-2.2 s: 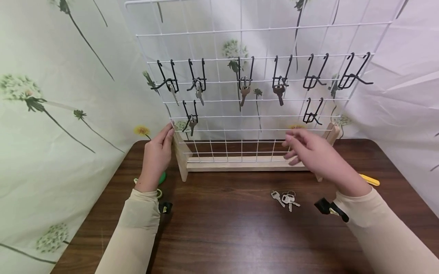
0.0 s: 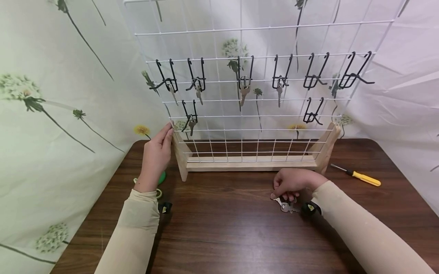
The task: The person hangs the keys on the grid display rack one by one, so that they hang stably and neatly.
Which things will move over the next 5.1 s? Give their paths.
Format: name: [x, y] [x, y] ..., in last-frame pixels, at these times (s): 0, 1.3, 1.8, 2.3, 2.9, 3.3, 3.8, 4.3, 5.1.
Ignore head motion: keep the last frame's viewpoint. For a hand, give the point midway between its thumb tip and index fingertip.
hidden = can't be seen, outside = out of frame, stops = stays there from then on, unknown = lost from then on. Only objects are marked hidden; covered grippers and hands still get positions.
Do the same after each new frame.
silver key on ring: [279, 201] [288, 147] [312, 108] [314, 101] [312, 96] [312, 95] [312, 90] stops
right hand: [268, 197] [275, 141] [302, 101] [305, 92] [303, 91] [304, 94] [311, 110] [314, 128] [283, 193]

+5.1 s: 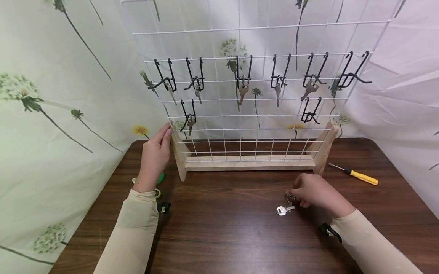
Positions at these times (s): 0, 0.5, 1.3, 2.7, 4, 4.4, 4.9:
silver key on ring: [291, 200] [290, 202] [288, 205] [294, 160] [309, 136] [310, 133] [308, 127]
right hand: [281, 192] [280, 202] [278, 202] [286, 153] [300, 127] [299, 134] [278, 163]

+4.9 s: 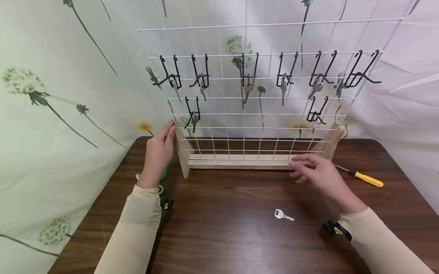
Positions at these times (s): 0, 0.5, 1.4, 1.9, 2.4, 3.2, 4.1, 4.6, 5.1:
silver key on ring: [283, 215] [283, 215] [285, 219] [284, 218] [285, 222] [283, 224] [289, 171] [326, 138] [357, 108]
right hand: [282, 163] [268, 199] [269, 213] [271, 216] [270, 218] [270, 218] [278, 164] [316, 128] [352, 97]

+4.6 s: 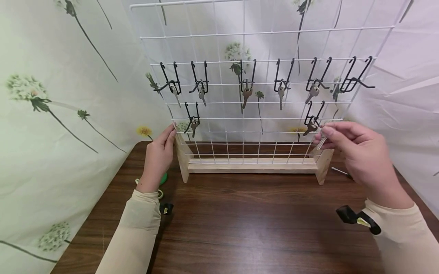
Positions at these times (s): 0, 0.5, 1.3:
silver key on ring: [322, 141] [352, 112] hidden
right hand: [313, 131] [347, 101] unknown

